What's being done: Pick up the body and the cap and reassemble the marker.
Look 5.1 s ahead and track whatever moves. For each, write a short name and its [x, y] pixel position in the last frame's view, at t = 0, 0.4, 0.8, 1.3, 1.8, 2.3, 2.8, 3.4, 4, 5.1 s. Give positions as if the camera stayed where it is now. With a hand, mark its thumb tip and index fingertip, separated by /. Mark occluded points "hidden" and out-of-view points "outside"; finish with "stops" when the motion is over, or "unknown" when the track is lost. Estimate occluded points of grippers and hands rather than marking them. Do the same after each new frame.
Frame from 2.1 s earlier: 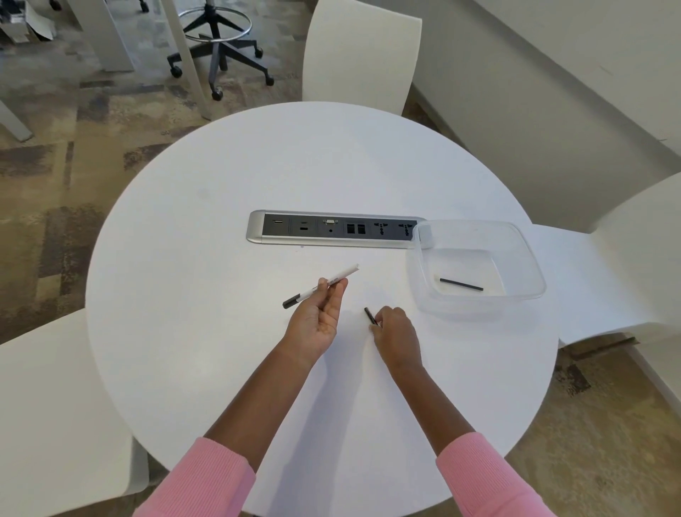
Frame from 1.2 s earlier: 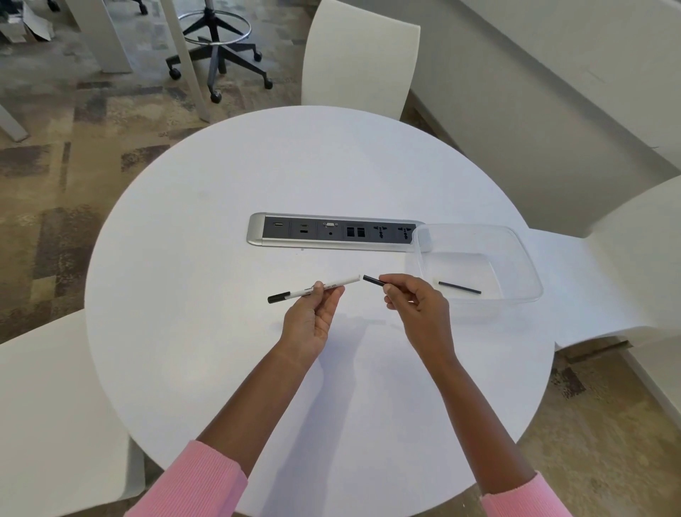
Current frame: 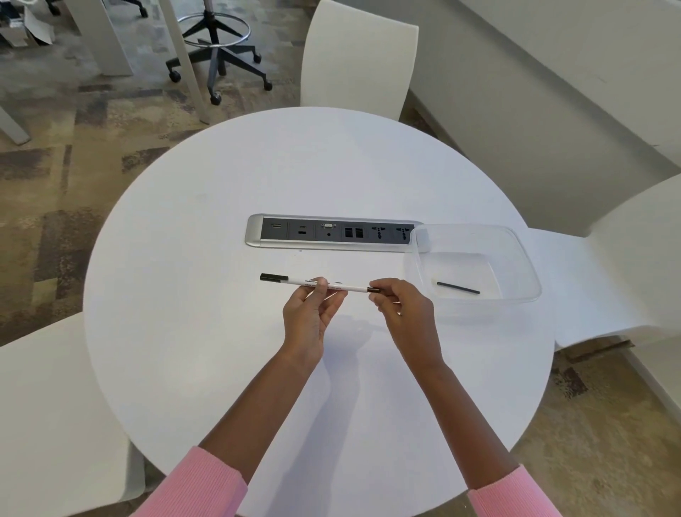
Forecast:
white marker body with black top: [315, 284] [316, 283] [310, 284] [306, 281] [302, 278] [310, 275] [301, 284] stops
small black marker end cap: [375, 290] [373, 292] [367, 293] [360, 297] [363, 292] [365, 300] [367, 300] [369, 300] [367, 303] [370, 306]
left hand: [325, 279]/[330, 281] [327, 279]/[332, 279] [339, 281]/[345, 282] [343, 285]/[349, 283] [344, 280]/[348, 282] [349, 285]/[355, 288] [348, 286]/[350, 292] [354, 289]/[355, 291] [349, 286]/[348, 294] [355, 291]/[359, 297]
right hand: [376, 294]/[370, 284] [379, 284]/[370, 303] [372, 287]/[364, 291] [367, 290]/[366, 305] [361, 293]/[360, 301] [367, 294]/[373, 322] [364, 300]/[361, 297] [374, 291]/[369, 317] [366, 303]/[365, 306] [368, 290]/[385, 322]

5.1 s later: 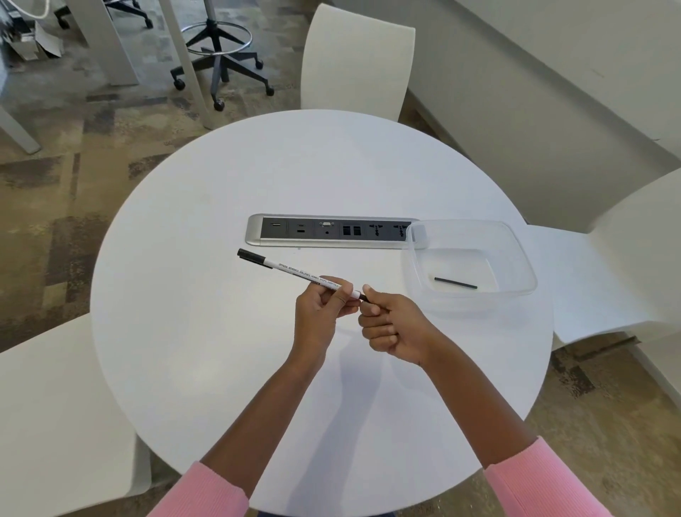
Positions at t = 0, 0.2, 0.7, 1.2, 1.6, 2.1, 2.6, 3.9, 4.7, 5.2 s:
right hand: [362, 284]/[377, 313] [362, 279]/[359, 307] [370, 286]/[368, 294] [367, 289]/[373, 314] [364, 290]/[382, 312] [360, 294]/[362, 300] [363, 294]/[363, 320] [370, 290]/[367, 304] [362, 298]/[366, 315] [356, 295]/[358, 296]

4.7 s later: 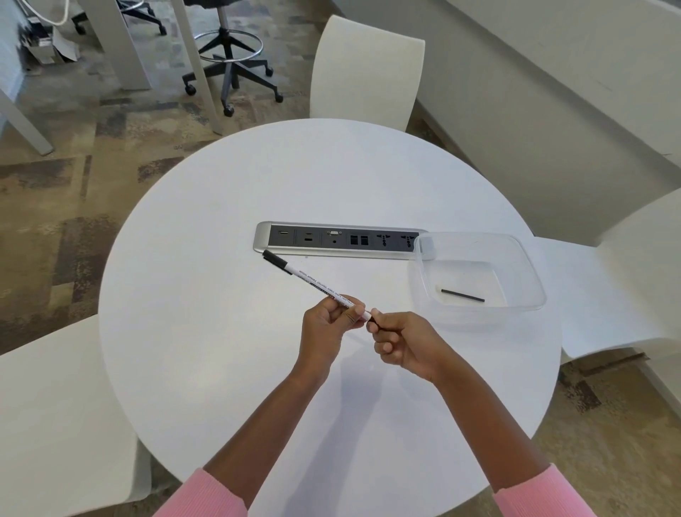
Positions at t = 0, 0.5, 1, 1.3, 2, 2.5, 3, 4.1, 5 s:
white marker body with black top: [317, 285] [304, 293] [309, 291] [316, 288] [309, 294] [318, 282] [314, 296] [318, 285] [324, 284]
small black marker end cap: [372, 320] [365, 307] [368, 316] [371, 326] [365, 310] hidden hidden [361, 328] [352, 339]
left hand: [362, 306]/[363, 307] [347, 296]/[354, 300] [354, 300]/[359, 306] [362, 308]/[364, 314] [348, 297]/[356, 303] [359, 302]/[362, 310] [353, 312]/[359, 317] [353, 306]/[360, 317] [351, 311]/[355, 320]
right hand: [369, 310]/[373, 328] [364, 307]/[365, 308] [368, 313]/[368, 335] [368, 325]/[368, 335] [368, 308]/[370, 320] [363, 318]/[365, 334] [361, 322]/[363, 340] [364, 313]/[352, 341] [361, 305]/[356, 307]

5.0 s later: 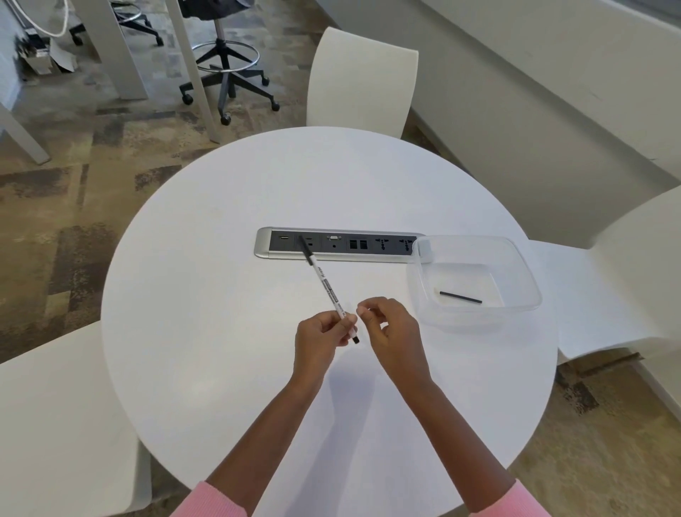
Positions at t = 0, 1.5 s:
white marker body with black top: [327, 287] [341, 310]
small black marker end cap: [355, 340] [347, 355]
left hand: [353, 313]/[358, 321] [303, 322]/[294, 314]
right hand: [363, 307]/[359, 308] [342, 316]/[348, 315]

